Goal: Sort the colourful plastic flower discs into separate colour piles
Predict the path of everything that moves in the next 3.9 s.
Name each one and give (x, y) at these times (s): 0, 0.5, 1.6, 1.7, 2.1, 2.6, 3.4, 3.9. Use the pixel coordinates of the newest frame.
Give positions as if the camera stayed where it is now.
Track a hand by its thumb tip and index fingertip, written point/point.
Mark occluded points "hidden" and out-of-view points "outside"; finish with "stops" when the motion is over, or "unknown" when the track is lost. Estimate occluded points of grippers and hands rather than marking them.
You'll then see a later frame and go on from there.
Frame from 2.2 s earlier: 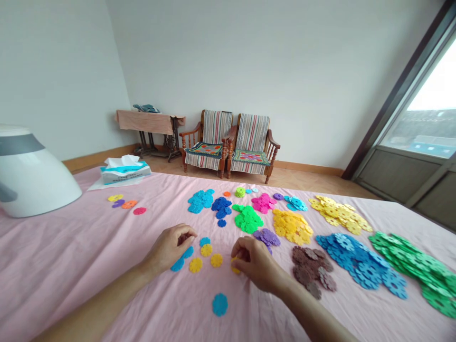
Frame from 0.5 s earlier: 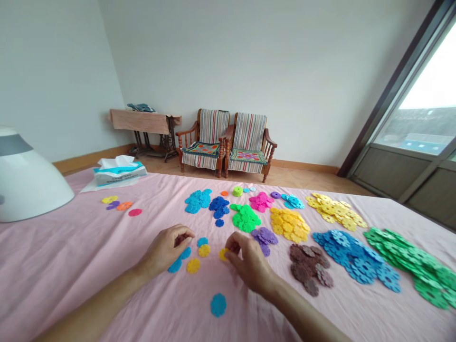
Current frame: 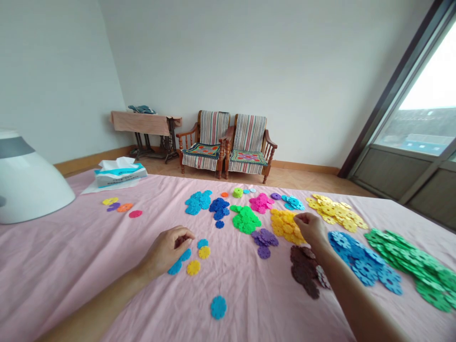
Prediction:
left hand: (192, 240)/(194, 242) (192, 240)/(195, 242) (191, 240)/(195, 242) (191, 240)/(194, 242) (191, 240)/(195, 242) (190, 239)/(193, 242) (188, 243)/(192, 245) (184, 260)/(188, 253)
right hand: (296, 218)/(295, 220) (261, 226)/(257, 227) (279, 213)/(279, 215) (287, 215)/(287, 217) (275, 212)/(272, 211) (197, 274)/(190, 267) (299, 214)/(298, 215) (245, 225)/(241, 229)

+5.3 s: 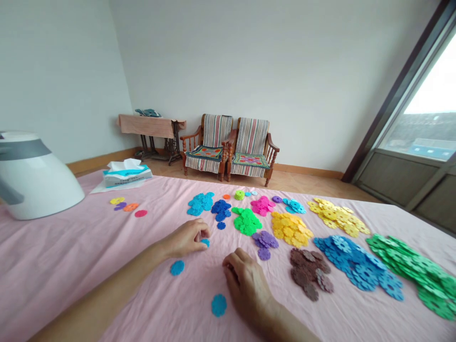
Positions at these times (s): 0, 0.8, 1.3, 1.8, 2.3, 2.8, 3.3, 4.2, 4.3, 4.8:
light blue flower disc: (204, 243) (195, 210) (192, 213) (192, 213) hidden hidden hidden hidden hidden hidden
light blue flower disc: (177, 268) (177, 268) (177, 268) (182, 272) (196, 228) hidden hidden hidden hidden hidden
light blue flower disc: (219, 305) (219, 305) (219, 305) (219, 305) (219, 305) (219, 305) (220, 312) (199, 209) hidden hidden
left hand: (207, 247)/(209, 242) (192, 215)/(190, 209) (190, 251)/(190, 248) (174, 279)/(183, 265) (196, 229)/(196, 226) (204, 234)/(203, 235) (214, 323)/(221, 304) (203, 213)/(204, 212) (201, 211)/(202, 208) (205, 216)/(208, 218)
right hand: (231, 266)/(224, 272) (230, 266)/(225, 272) (230, 266)/(225, 273) (230, 266)/(224, 273) (230, 266)/(225, 273) (234, 263)/(227, 269) (240, 261)/(233, 263) stops

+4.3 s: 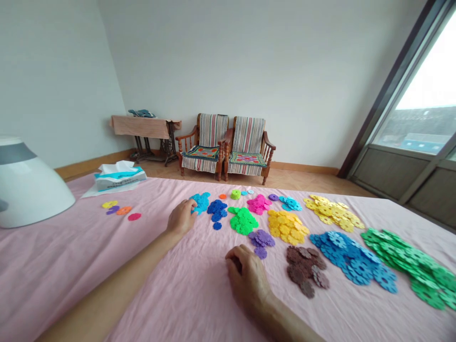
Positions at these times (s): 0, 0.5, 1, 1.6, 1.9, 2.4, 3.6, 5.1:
left hand: (196, 212)/(197, 210) (200, 218)/(203, 219) (194, 223)/(195, 231) stops
right hand: (234, 264)/(227, 266) (234, 265)/(226, 267) (233, 262)/(227, 265) (230, 261)/(224, 267) (231, 269)/(226, 278) (241, 276)/(233, 283) (306, 218)/(304, 219) (327, 216)/(325, 225)

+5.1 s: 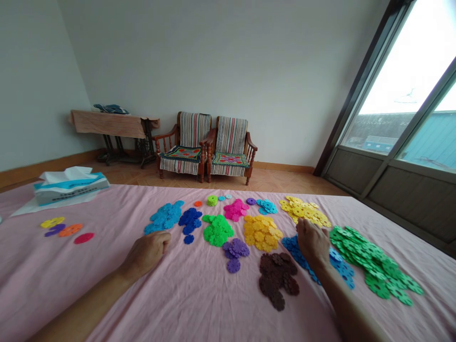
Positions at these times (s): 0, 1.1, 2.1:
right hand: (298, 221)/(297, 230) (284, 224)/(280, 237) (280, 224)/(271, 230)

